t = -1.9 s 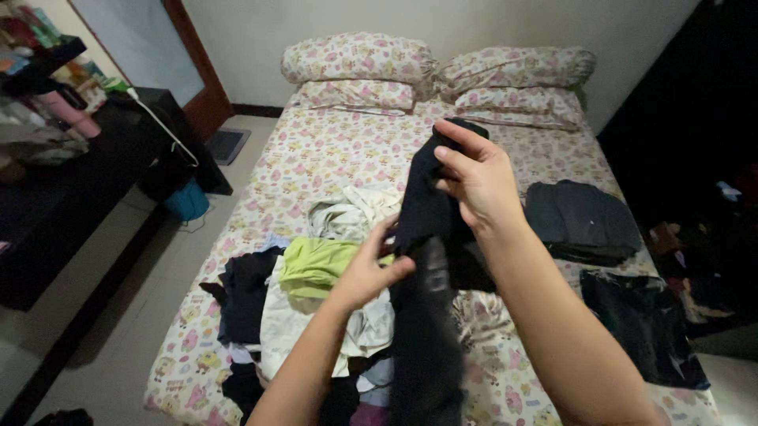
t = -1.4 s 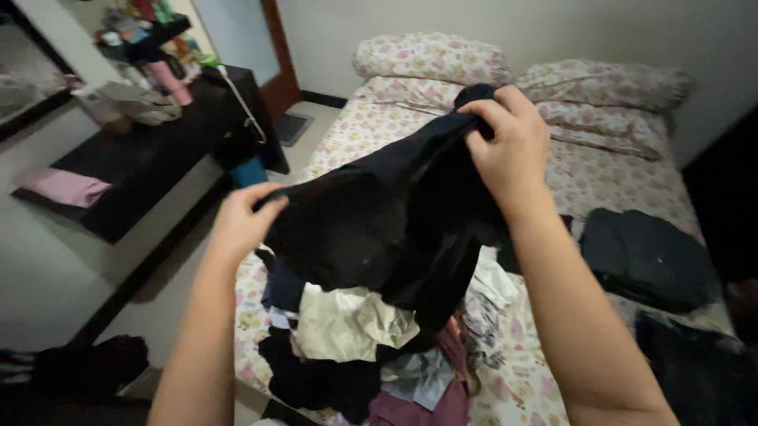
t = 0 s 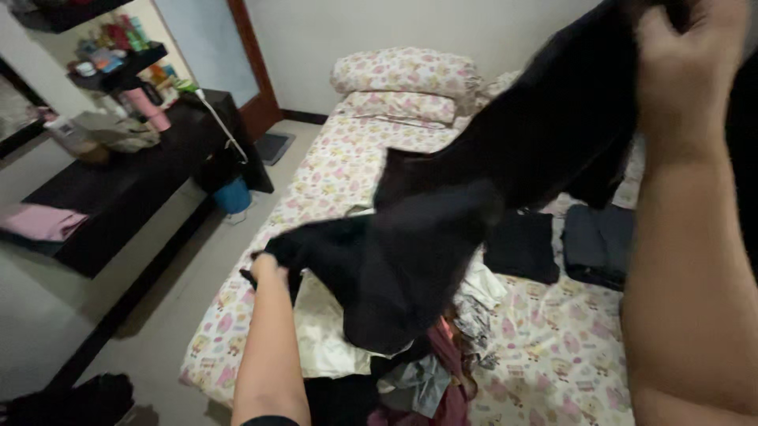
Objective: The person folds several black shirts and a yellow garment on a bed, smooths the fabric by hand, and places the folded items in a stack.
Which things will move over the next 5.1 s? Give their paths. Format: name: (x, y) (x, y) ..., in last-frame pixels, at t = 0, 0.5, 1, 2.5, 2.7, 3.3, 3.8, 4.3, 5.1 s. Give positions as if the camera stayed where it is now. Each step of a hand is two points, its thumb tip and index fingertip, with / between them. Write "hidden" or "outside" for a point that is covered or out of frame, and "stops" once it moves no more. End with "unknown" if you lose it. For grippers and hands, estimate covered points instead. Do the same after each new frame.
black T-shirt: (503, 160) (654, 226) (677, 256) outside outside outside (703, 349) outside (743, 394)
black short-sleeved top: (326, 254) (365, 329) stops
left hand: (272, 246)/(264, 243) (371, 245)/(357, 235) (584, 225)/(568, 231) (638, 283)/(627, 267) (635, 273)/(620, 264) (727, 247)/(711, 237) (665, 203)/(643, 201) outside outside
right hand: (612, 40)/(601, 36) (750, 16)/(737, 16) unknown

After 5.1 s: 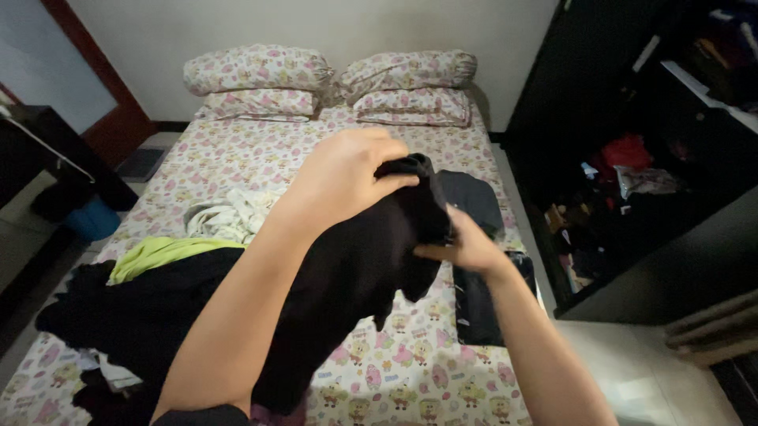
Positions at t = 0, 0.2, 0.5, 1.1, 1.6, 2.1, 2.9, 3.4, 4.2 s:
black T-shirt: (349, 272) (339, 270) (327, 238) (375, 211) (361, 210) (352, 211) (364, 254) (384, 317) (393, 211)
left hand: (411, 183)/(401, 158) (385, 174)/(375, 147) (293, 148)/(276, 130) (294, 89)/(275, 94) (278, 115)/(263, 117) (305, 122)/(279, 114) (228, 177)/(256, 167) (344, 301)/(354, 305) (358, 221)/(362, 221)
right hand: (418, 255)/(414, 207) (399, 276)/(391, 245) (436, 234)/(436, 230) (502, 206)/(464, 213) (461, 223)/(452, 214) (462, 208)/(434, 195) (425, 212)/(413, 215) (424, 300)/(425, 281) (438, 225)/(454, 202)

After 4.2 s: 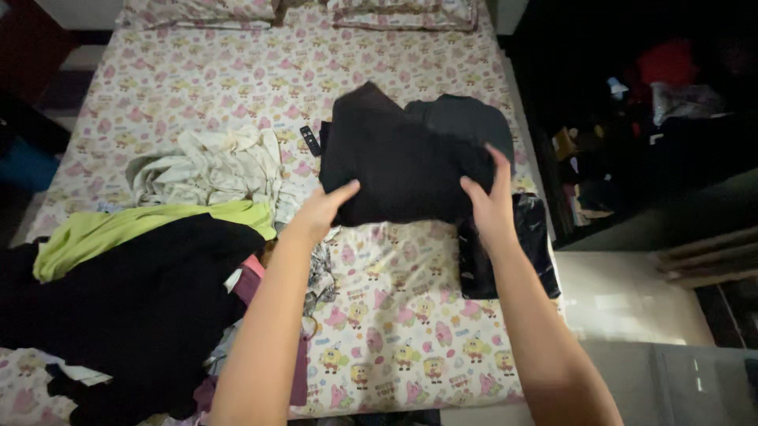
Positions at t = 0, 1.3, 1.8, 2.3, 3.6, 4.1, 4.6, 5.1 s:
black T-shirt: (400, 166) (395, 232) (393, 232) (392, 246) (350, 125) (353, 122) (310, 118) (310, 118)
black short-sleeved top: (130, 308) (130, 308) (130, 308) (130, 308) (130, 308) (130, 308) (130, 308) (181, 307)
left hand: (354, 184)/(359, 178) (366, 262)/(355, 244) (381, 279)/(376, 257) (363, 316)/(364, 299) (302, 264)/(309, 246) (309, 257)/(314, 244) (297, 259)/(301, 237) (82, 315)/(84, 305)
right hand: (462, 184)/(484, 151) (404, 258)/(415, 241) (384, 280)/(393, 256) (395, 323)/(387, 297) (375, 93)/(361, 85) (377, 176)/(363, 155) (258, 214)/(260, 195) (150, 260)/(147, 243)

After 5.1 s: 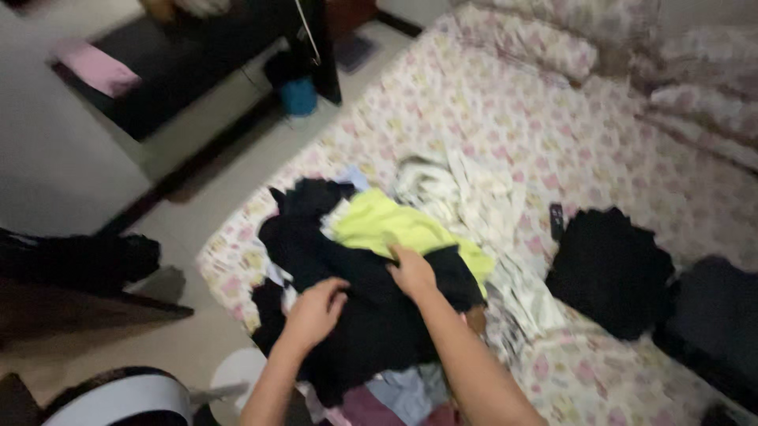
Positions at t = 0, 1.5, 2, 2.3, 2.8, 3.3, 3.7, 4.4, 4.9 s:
black short-sleeved top: (361, 302) outside outside outside outside outside outside outside outside

